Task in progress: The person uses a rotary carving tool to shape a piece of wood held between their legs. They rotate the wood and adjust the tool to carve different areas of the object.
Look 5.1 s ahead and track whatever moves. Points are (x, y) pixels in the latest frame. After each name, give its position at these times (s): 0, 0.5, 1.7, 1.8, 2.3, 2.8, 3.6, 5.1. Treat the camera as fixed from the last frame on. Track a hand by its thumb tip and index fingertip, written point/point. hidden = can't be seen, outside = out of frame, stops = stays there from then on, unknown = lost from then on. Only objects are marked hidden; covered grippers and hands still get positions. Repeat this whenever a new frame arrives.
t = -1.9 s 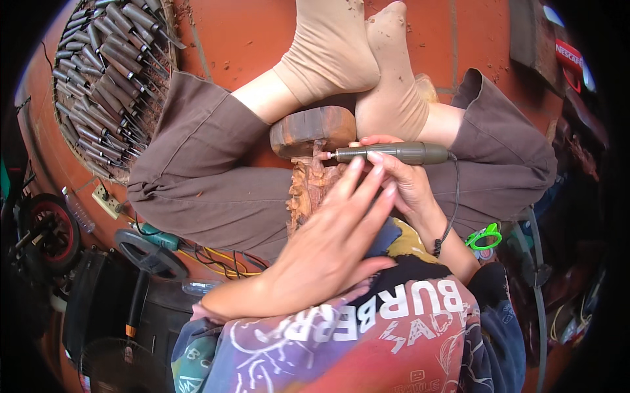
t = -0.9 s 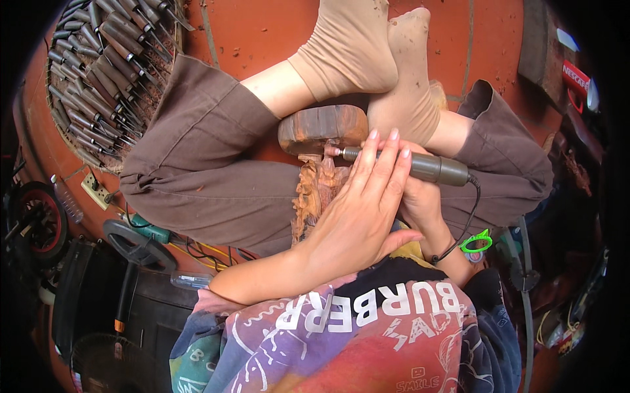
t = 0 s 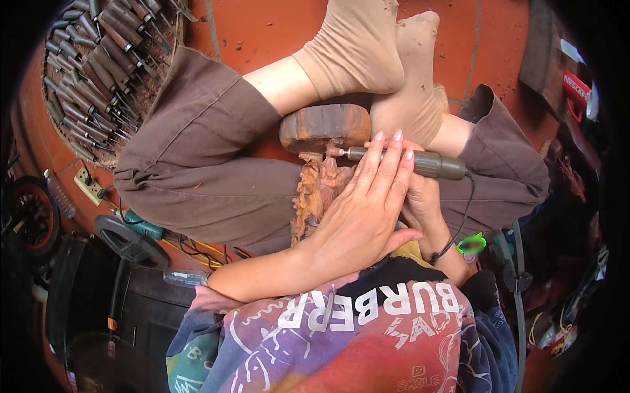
carved wooden figurine with round base: (319, 167) (319, 167) (316, 171) (300, 164) (279, 104) (302, 96) (306, 96) (296, 161)
olive rotary carving handpiece: (411, 162) (411, 153) (471, 132) (476, 138) (418, 153) (378, 158) (373, 152) (407, 256)
cylindrical sanding bit: (336, 151) (335, 146) (401, 93) (404, 111) (338, 178) (313, 172) (305, 162) (392, 202)
left hand: (414, 239)/(412, 149) (415, 233)/(410, 144) (321, 265)/(287, 223) (297, 262)/(262, 217) (202, 119)/(210, 64) (208, 72)/(207, 40) (211, 68)/(211, 46) (400, 230)/(406, 242)
right hand: (395, 160)/(386, 139) (396, 152)/(385, 135) (471, 129)/(447, 95) (477, 135)/(450, 103) (390, 166)/(373, 146) (348, 169)/(339, 153) (334, 162)/(331, 143) (390, 242)/(406, 247)

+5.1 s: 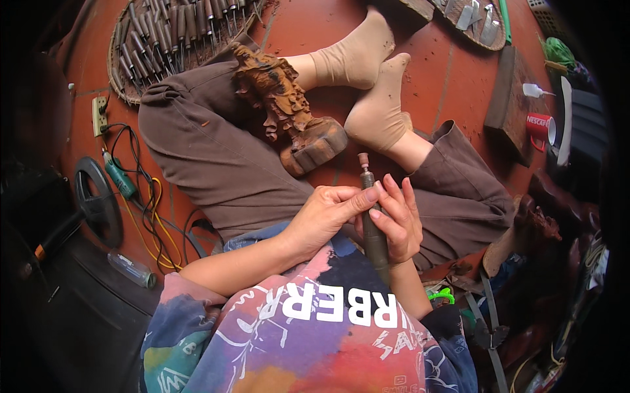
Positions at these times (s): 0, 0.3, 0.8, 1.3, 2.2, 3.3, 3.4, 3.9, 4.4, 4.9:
olive rotary carving handpiece: (375, 228) (369, 231) (312, 202) (354, 183) (383, 224) (379, 209) (373, 209) (387, 183) (383, 189) (379, 193)
cylindrical sanding bit: (363, 161) (358, 163) (306, 137) (380, 116) (402, 162) (377, 161) (371, 161) (392, 131) (385, 135) (379, 141)
left hand: (370, 187)/(375, 216) (364, 190)/(370, 213) (310, 159)/(320, 171) (370, 143)/(371, 153) (400, 199)/(392, 204) (385, 198)/(380, 203) (382, 195)/(374, 199) (405, 170)/(395, 170) (394, 191)/(389, 176) (398, 204)/(363, 198)
right hand: (358, 213)/(374, 211) (351, 214)/(368, 211) (446, 232)/(456, 225) (407, 325)/(414, 329) (431, 258)/(429, 250) (365, 228)/(353, 217) (360, 227)/(355, 213) (361, 200)/(374, 187) (361, 202)/(369, 192) (355, 213)/(363, 202)

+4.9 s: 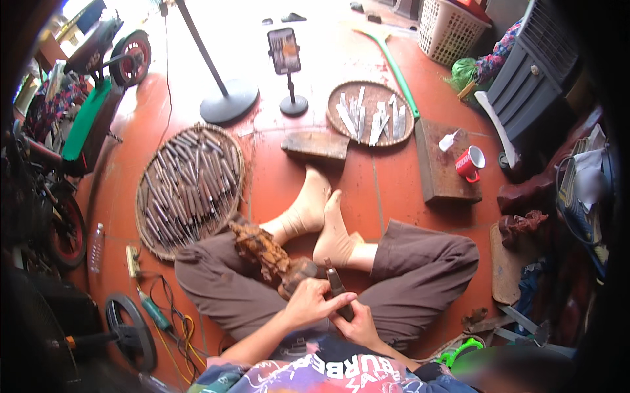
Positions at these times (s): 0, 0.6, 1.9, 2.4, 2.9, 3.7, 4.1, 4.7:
olive rotary carving handpiece: (340, 295) (341, 300) (363, 308) (360, 305) (353, 319) (347, 316) stops
cylindrical sanding bit: (328, 263) (330, 269) (381, 280) (383, 279) (507, 295) (530, 340) hidden hidden
left hand: (350, 296)/(330, 301) (362, 299)/(327, 307) (384, 310)/(370, 310) (379, 309)/(367, 311) (379, 308)/(365, 312) (371, 302)/(359, 308) stops
right hand: (328, 312)/(333, 304) (328, 322)/(332, 319) (387, 277)/(374, 268) (391, 271)/(386, 262) (511, 298)/(515, 294) (527, 342)/(532, 342) (518, 345)/(525, 344) (538, 346)/(545, 344)

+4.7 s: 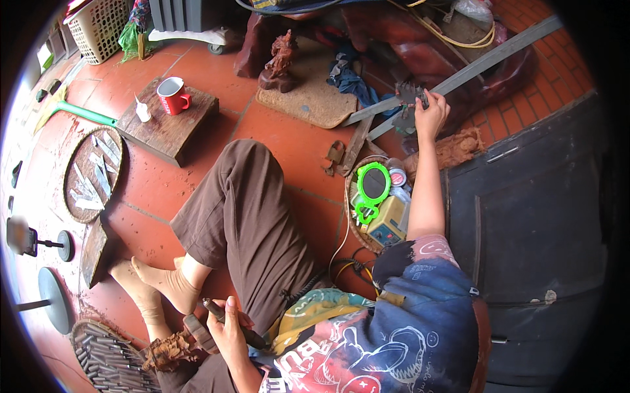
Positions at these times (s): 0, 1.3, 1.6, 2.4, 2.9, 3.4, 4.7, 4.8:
olive rotary carving handpiece: (234, 325) (233, 312) (227, 312) (210, 318) (237, 328) (197, 331) (230, 304) (227, 300)
small ball-tip carving burr: (421, 96) (205, 294) (206, 298) (171, 310) (185, 320) (145, 339) (188, 306) (186, 302)
left hand: (227, 297)/(230, 308) (244, 299)/(245, 311) (233, 299)/(238, 303) (205, 325)/(202, 305) (193, 331)/(204, 318) (157, 344)/(163, 325) (209, 341)/(206, 346) (211, 346)/(201, 356)
right hand: (419, 101)/(424, 92) (201, 289)/(194, 285) (209, 295)/(196, 290) (227, 331)/(235, 334) (252, 327)/(261, 335) (392, 232)/(396, 222) (218, 313)/(202, 306) (215, 306)/(198, 299)

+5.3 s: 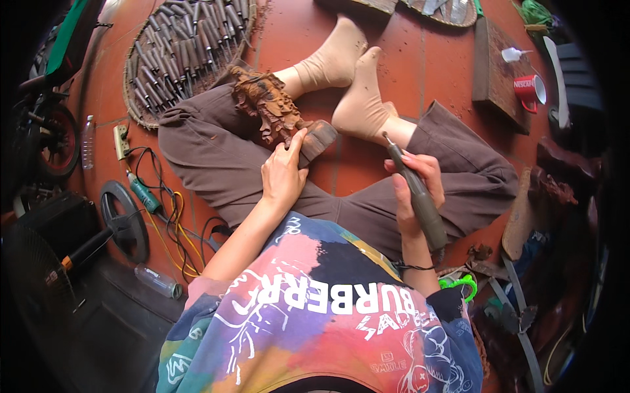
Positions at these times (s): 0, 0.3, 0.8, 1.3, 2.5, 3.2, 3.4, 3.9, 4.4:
carved wooden figurine with round base: (281, 118) (274, 158) (246, 163) (249, 143) (298, 106) (296, 104) (296, 106) (290, 103) (276, 135)
olive rotary carving handpiece: (419, 198) (441, 197) (396, 197) (351, 157) (324, 103) (321, 130) (320, 131) (322, 135) (328, 183)
small ball-tip carving burr: (386, 136) (400, 140) (331, 182) (289, 144) hidden hidden hidden hidden (284, 141)
left hand: (302, 169)/(302, 129) (265, 209)/(273, 160) (215, 196)/(234, 159) (201, 110)/(227, 108) (276, 53)/(293, 64) (276, 53)/(293, 64) (276, 53)/(293, 63) (274, 54)/(289, 64) (232, 112)/(251, 115)
right hand: (392, 174)/(403, 158) (418, 187)/(428, 161) (357, 201)/(364, 183) (316, 169)/(323, 143) (293, 107)/(304, 98) (291, 114)/(300, 105) (291, 117)/(298, 108) (293, 117)/(298, 108) (297, 162)/(306, 152)

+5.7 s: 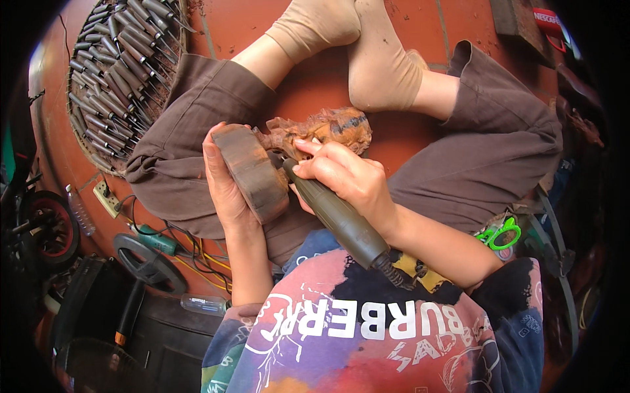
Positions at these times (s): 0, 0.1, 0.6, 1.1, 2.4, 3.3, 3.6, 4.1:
carved wooden figurine with round base: (285, 149) (284, 148) (284, 146) (285, 146) (284, 146) (297, 164) (293, 174) (302, 170)
olive rotary carving handpiece: (337, 216) (338, 215) (336, 215) (330, 210) (337, 210) (384, 218) (386, 236) (380, 233)
small ball-tip carving burr: hidden hidden hidden hidden hidden (311, 171) (324, 182) (316, 177)
left hand: (199, 147)/(223, 125) (200, 147)/(222, 125) (205, 147)/(227, 125) (205, 147)/(227, 125) (206, 141)/(230, 122) (240, 169)/(240, 140) (267, 200)/(250, 150) (262, 198)/(248, 150)
right hand: (309, 187)/(304, 168) (310, 188)/(305, 169) (309, 186)/(302, 166) (303, 187)/(300, 166) (303, 185)/(302, 163) (333, 195)/(344, 182) (345, 208)/(350, 198) (340, 205)/(345, 194)

